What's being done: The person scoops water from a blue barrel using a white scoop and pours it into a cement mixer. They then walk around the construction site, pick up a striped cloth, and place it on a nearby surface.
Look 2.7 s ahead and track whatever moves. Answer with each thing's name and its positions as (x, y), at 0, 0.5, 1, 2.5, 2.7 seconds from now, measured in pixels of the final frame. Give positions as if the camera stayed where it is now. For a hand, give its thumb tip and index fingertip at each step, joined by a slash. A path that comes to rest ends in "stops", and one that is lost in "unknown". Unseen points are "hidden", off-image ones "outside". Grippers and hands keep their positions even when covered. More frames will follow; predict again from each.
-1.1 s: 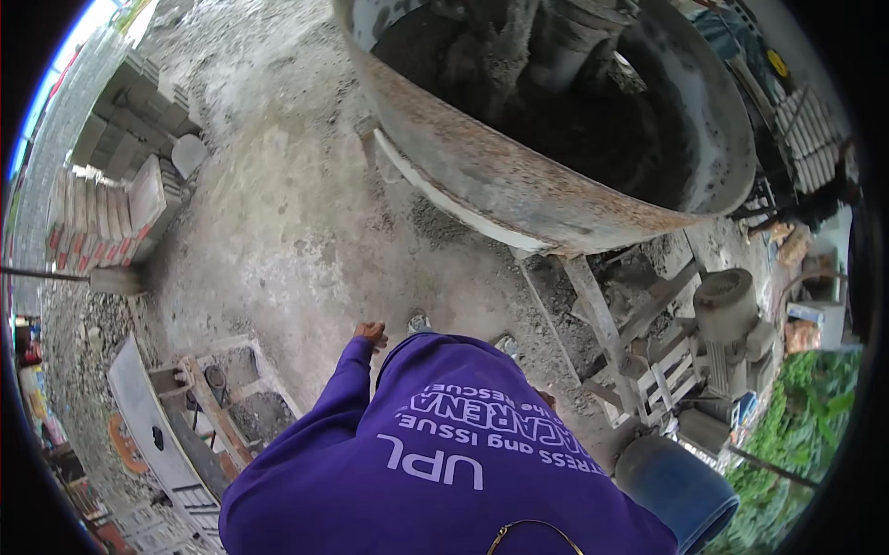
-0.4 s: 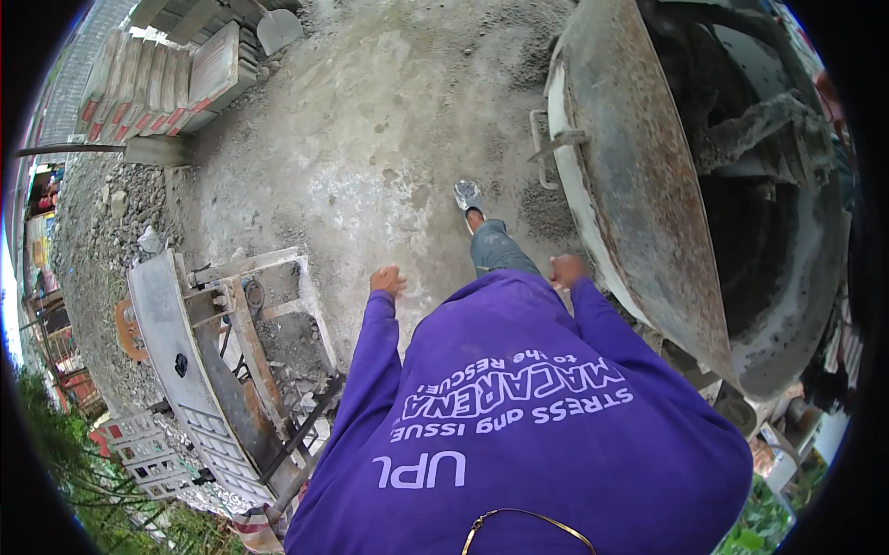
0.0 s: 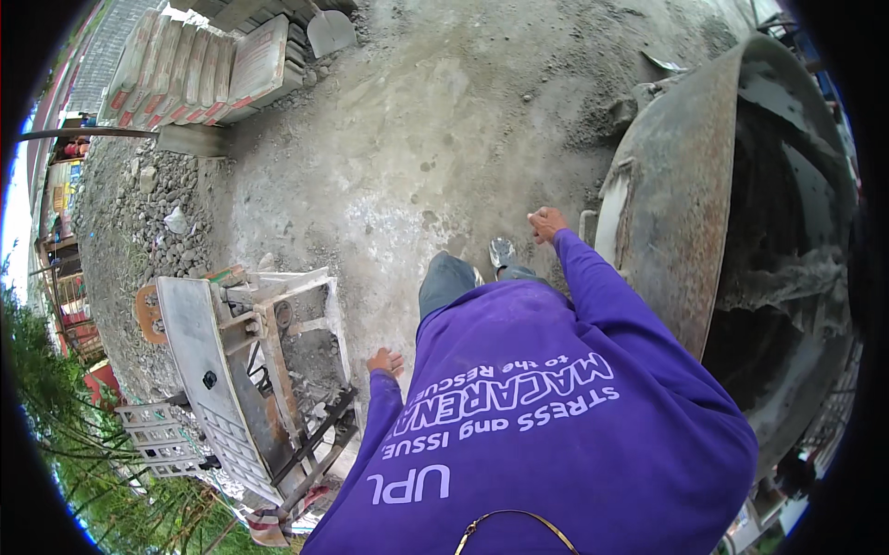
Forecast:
left hand: (384, 347)/(390, 348) (380, 198)/(386, 203) (356, 52)/(359, 60) (390, 20)/(392, 31) (402, 7)/(403, 18)
right hand: (528, 215)/(532, 221) (551, 138)/(555, 150) (541, 106)/(549, 118) (543, 13)/(544, 16) (534, 0)/(537, 5)

